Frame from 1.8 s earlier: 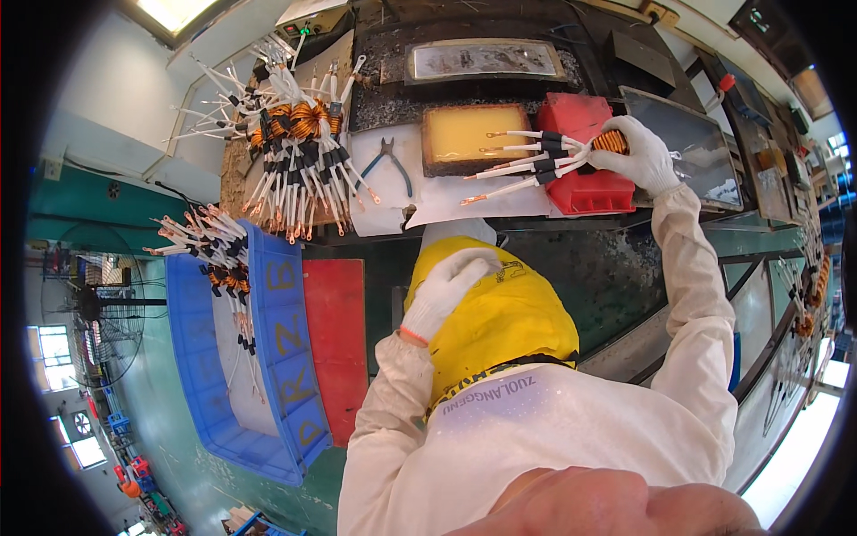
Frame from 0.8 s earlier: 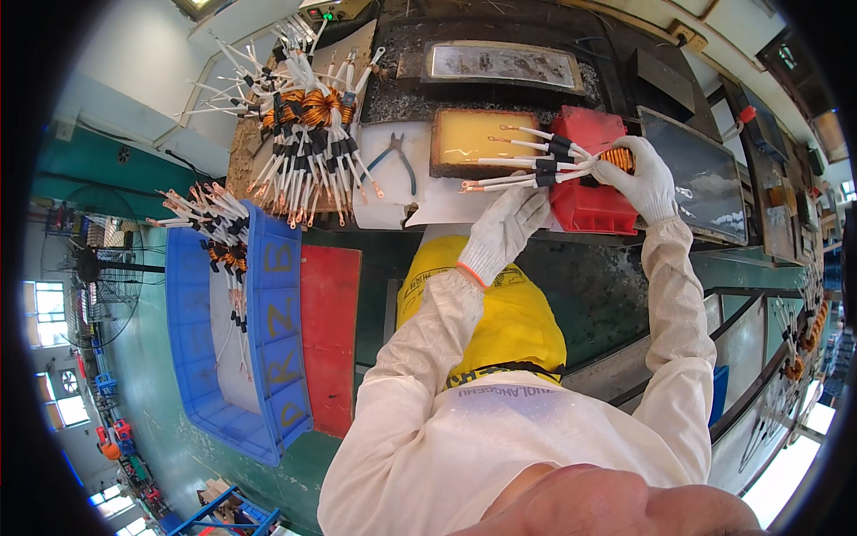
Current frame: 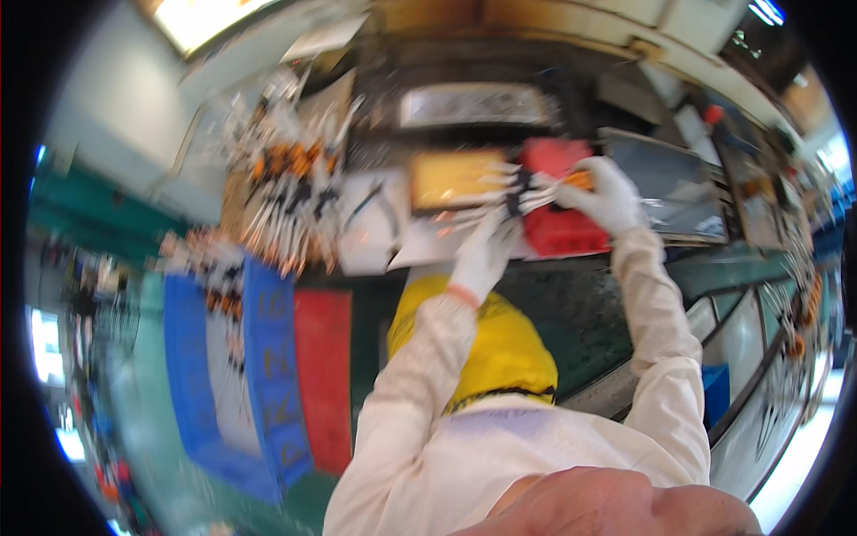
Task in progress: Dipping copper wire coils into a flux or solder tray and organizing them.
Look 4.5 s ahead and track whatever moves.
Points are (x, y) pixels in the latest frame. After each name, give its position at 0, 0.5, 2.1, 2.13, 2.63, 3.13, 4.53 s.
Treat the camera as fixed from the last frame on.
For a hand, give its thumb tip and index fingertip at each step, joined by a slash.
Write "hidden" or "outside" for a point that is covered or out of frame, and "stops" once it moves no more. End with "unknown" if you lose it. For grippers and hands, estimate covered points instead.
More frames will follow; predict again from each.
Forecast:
left hand: (492, 214)/(502, 208) (490, 199)/(487, 184) (408, 215)/(412, 207) (409, 214)/(413, 206) (458, 222)/(469, 213) (492, 197)/(496, 193) (527, 203)/(536, 171)
right hand: (563, 192)/(579, 173) (546, 189)/(565, 174) (540, 188)/(563, 176) (540, 189)/(564, 177) (554, 186)/(572, 166) (563, 176)/(572, 160) (567, 200)/(571, 161)

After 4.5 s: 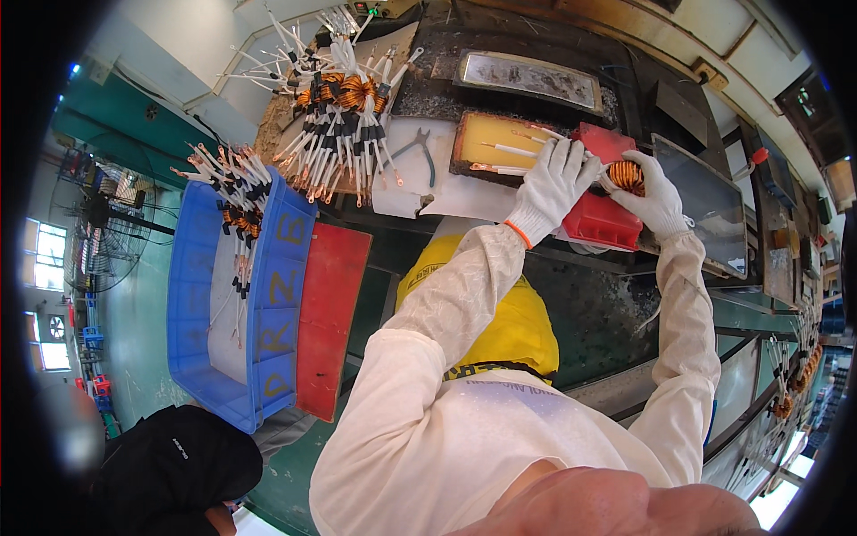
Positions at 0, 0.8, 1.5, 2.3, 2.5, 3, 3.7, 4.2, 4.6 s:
left hand: (578, 182)/(594, 154) (580, 175)/(585, 155) (589, 168)/(584, 157) stops

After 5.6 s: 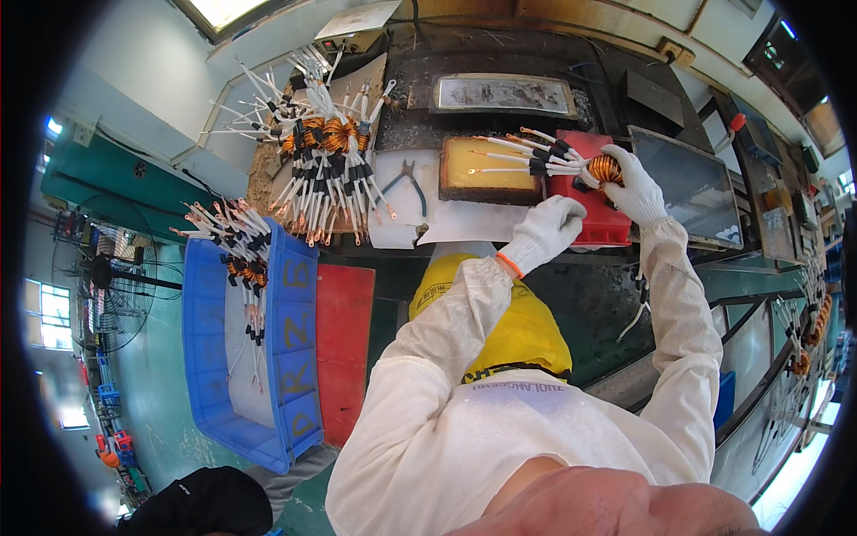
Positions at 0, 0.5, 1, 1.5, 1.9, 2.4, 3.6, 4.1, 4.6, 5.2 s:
copper toroidal coil with white leads: (604, 170) (610, 174) (607, 172) (607, 173) (608, 173) (618, 162) (623, 158) (613, 136) (601, 121) (593, 117)
left hand: (577, 223)/(578, 215) (473, 261)/(475, 254) (299, 251)/(291, 242) (282, 235)/(255, 223) (306, 233)/(294, 221) (591, 212)/(597, 210) (614, 164)/(621, 151) (599, 138)/(607, 135) (587, 128)/(602, 127) (579, 124)/(595, 124)
right hand: (609, 184)/(608, 150) (615, 185)/(620, 141) (631, 168)/(629, 132) (624, 192)/(626, 152) (611, 186)/(619, 153) (618, 177)/(630, 149) (659, 300)/(652, 285) (670, 282)/(660, 270) (661, 262)/(651, 249) (647, 257)/(636, 242)

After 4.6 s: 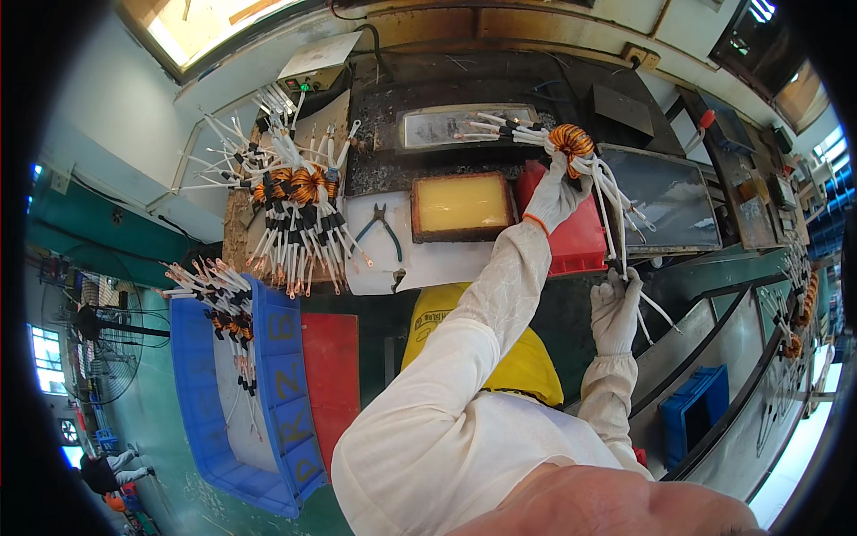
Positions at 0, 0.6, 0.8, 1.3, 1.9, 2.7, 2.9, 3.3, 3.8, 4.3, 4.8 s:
copper toroidal coil with white leads: (570, 146) (562, 144) (560, 141) (565, 117) (551, 111) (547, 109) (546, 109) (544, 109) (543, 107) (550, 108) (564, 111)
left hand: (556, 154)/(571, 151) (547, 151)/(564, 148) (546, 150)/(563, 147) (544, 120)/(566, 120) (531, 110)/(554, 114) (526, 111)/(554, 113) (525, 112)/(554, 114) (523, 110)/(550, 113) (524, 111)/(549, 113) (528, 111)/(556, 113) (542, 114)/(568, 115)
right hand: (640, 282)/(629, 271) (625, 280)/(613, 266) (624, 278)/(612, 264) (651, 238)/(640, 222) (641, 210)/(629, 195) (631, 215)/(621, 198) (631, 217)/(621, 199) (626, 213)/(616, 198) (627, 213)/(616, 197) (637, 222)/(626, 205) (649, 240)/(640, 220)

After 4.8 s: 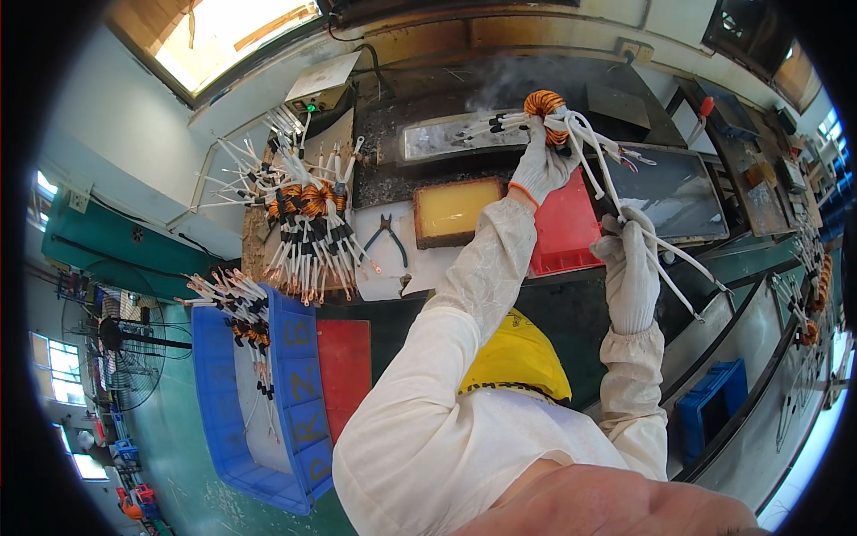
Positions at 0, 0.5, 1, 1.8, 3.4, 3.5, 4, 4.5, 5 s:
copper toroidal coil with white leads: (545, 111) (563, 119) (594, 182) (588, 191) (609, 219) (610, 219) (612, 219) (619, 217) (622, 213)
left hand: (529, 117)/(555, 116) (549, 121)/(571, 122) (584, 185)/(587, 180) (579, 196)/(577, 182) (567, 262)/(569, 244) (567, 262)/(570, 244) (564, 264)/(567, 243) (572, 261)/(572, 245) (569, 269)/(567, 250)
right hand: (635, 228)/(626, 209) (655, 256)/(645, 234) (640, 322)/(621, 314) (650, 261)/(650, 255) (597, 223)/(626, 212) (598, 223)/(627, 213) (599, 219)/(626, 209) (610, 217)/(635, 207) (613, 213)/(638, 206)

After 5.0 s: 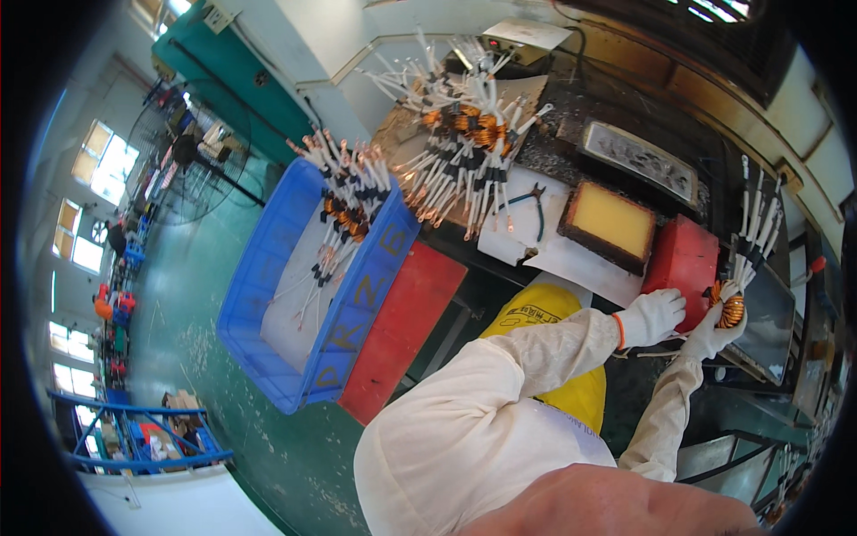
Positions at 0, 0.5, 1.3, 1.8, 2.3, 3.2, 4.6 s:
copper toroidal coil with white leads: (728, 308) (733, 307) (736, 308) (736, 315) (724, 309) (764, 384) (695, 453)
left hand: (670, 328)/(677, 311) (443, 287)/(428, 268) (440, 296)/(424, 276) (441, 295)/(426, 275) (430, 295)/(418, 276) (425, 289)/(414, 272) (715, 412)/(739, 421)
right hand: (723, 304)/(742, 311) (726, 302)/(745, 309) (728, 299)/(747, 308) (728, 306)/(744, 309) (716, 306)/(738, 311) (763, 392)/(777, 373) (709, 449)/(698, 430)

